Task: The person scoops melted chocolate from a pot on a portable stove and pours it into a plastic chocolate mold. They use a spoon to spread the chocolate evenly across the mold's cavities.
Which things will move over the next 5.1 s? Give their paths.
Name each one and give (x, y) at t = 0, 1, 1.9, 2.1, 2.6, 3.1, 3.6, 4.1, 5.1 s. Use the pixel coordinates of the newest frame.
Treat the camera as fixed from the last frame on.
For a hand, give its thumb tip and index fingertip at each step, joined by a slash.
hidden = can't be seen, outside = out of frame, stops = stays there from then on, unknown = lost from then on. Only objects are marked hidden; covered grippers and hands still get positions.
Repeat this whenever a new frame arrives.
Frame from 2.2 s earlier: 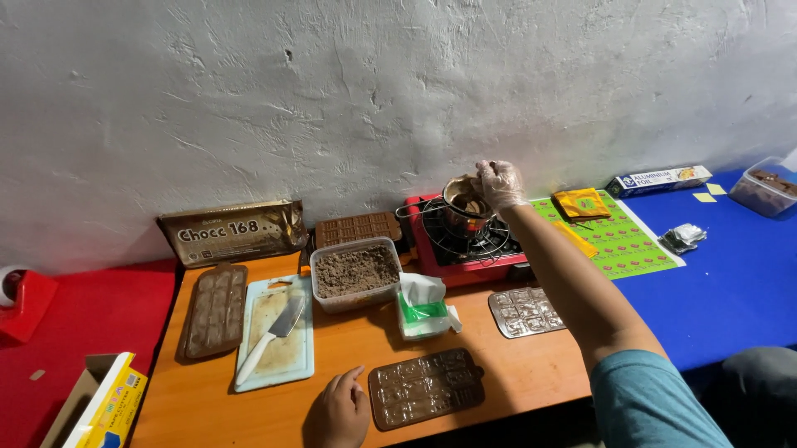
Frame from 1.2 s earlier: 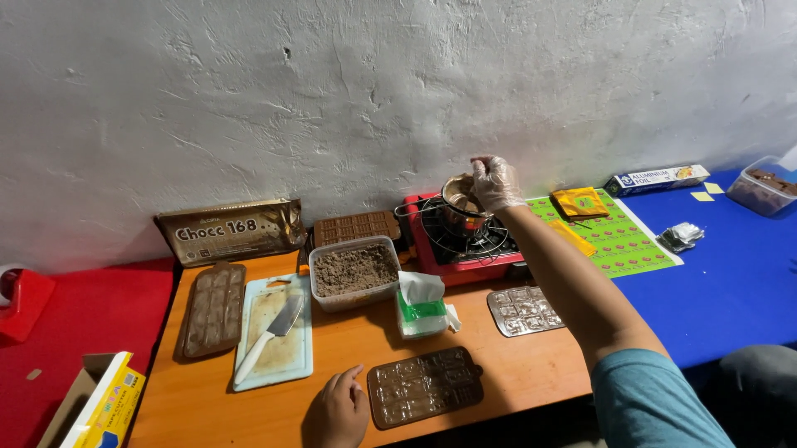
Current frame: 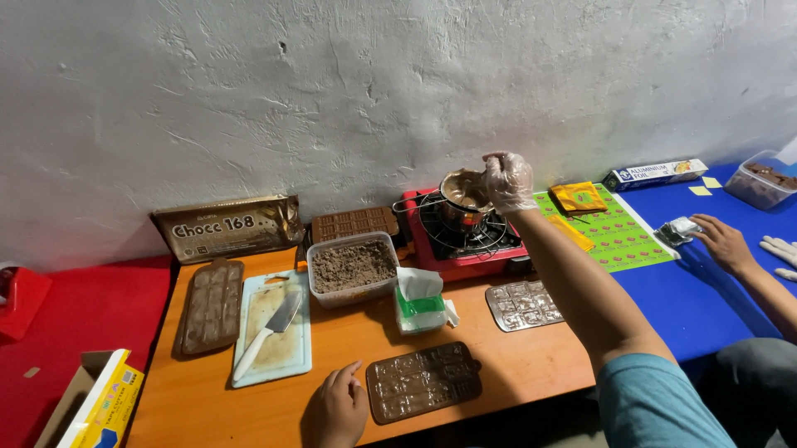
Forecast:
metal spoon: (477, 187) (475, 191) (469, 191) (472, 195) (479, 175) (476, 185) (496, 181) (498, 181) (500, 227)
right hand: (494, 158)/(483, 159) (483, 172)/(482, 186) (478, 178)/(484, 186) (478, 177)/(483, 194) (490, 175)/(486, 169) (485, 182)/(484, 184) (524, 172)/(514, 176) (539, 184)/(527, 185) (551, 226)/(536, 227)

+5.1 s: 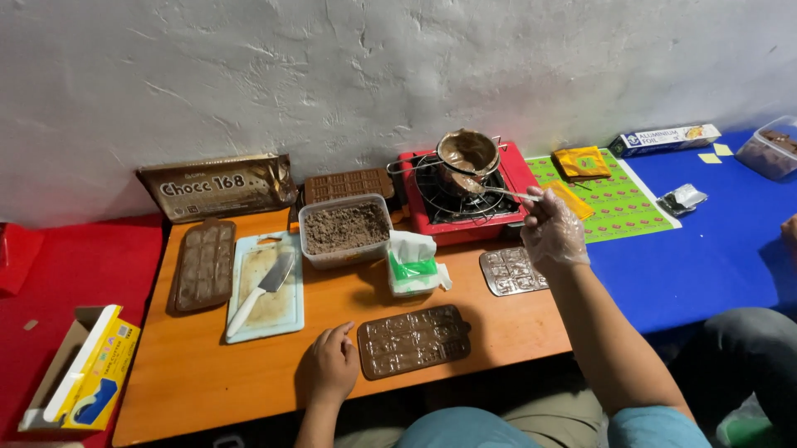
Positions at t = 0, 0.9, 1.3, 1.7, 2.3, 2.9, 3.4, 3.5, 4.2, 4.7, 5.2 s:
metal spoon: (494, 190) (471, 340) (462, 351) stops
right hand: (548, 191)/(532, 191) (507, 334)/(498, 323) (496, 345)/(488, 336) (489, 350)/(479, 343) (492, 348)/(481, 345) (482, 361)/(473, 358) (489, 361)/(479, 359) (486, 364)/(478, 361) (491, 359)/(482, 355) (493, 365)/(485, 361) (495, 367)/(485, 365)

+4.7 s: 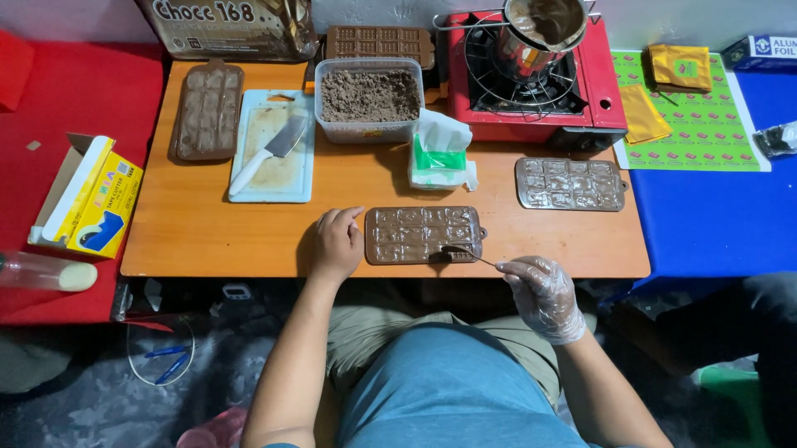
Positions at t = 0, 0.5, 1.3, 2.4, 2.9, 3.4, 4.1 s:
metal spoon: (471, 255) (471, 256) (468, 260) (461, 255) stops
right hand: (506, 274)/(498, 268) (508, 276)/(497, 272) (498, 270)/(491, 269) (496, 266)/(487, 263) (486, 271)/(477, 267) (492, 273)/(482, 268) (499, 270)/(490, 267)

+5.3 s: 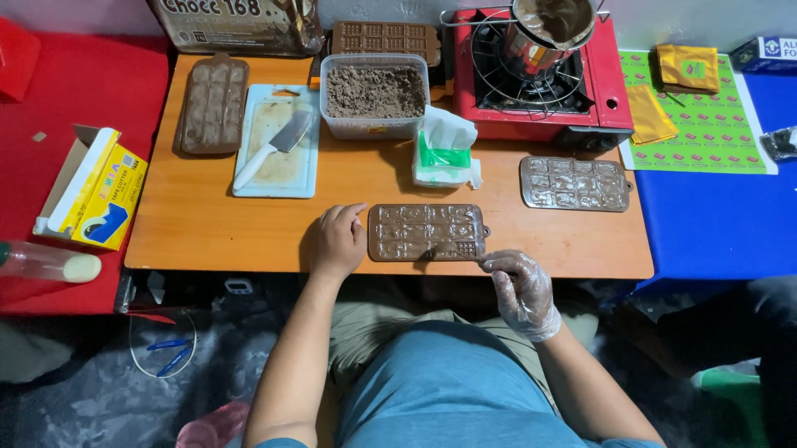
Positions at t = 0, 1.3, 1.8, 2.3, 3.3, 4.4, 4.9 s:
metal spoon: (457, 255) (455, 257) (489, 239) (495, 234) (577, 5) (547, 2) outside
right hand: (495, 270)/(485, 265) (490, 271)/(480, 268) (546, 239)/(536, 245) (543, 226)/(543, 223) outside outside outside

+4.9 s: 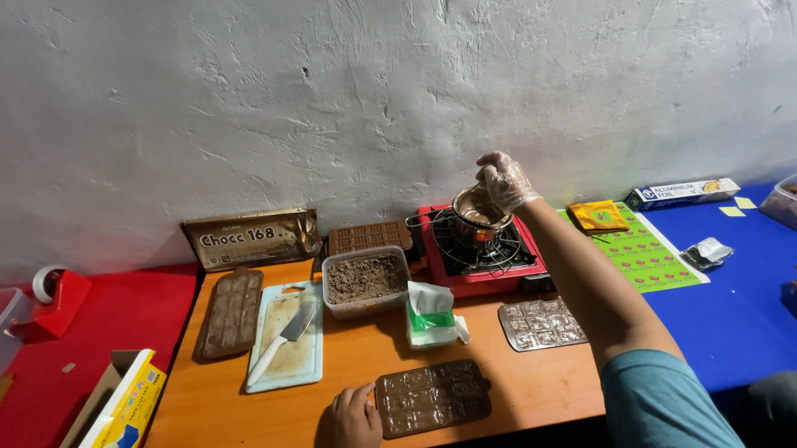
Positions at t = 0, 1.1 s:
right hand: (493, 168)/(478, 165) (503, 172)/(497, 172)

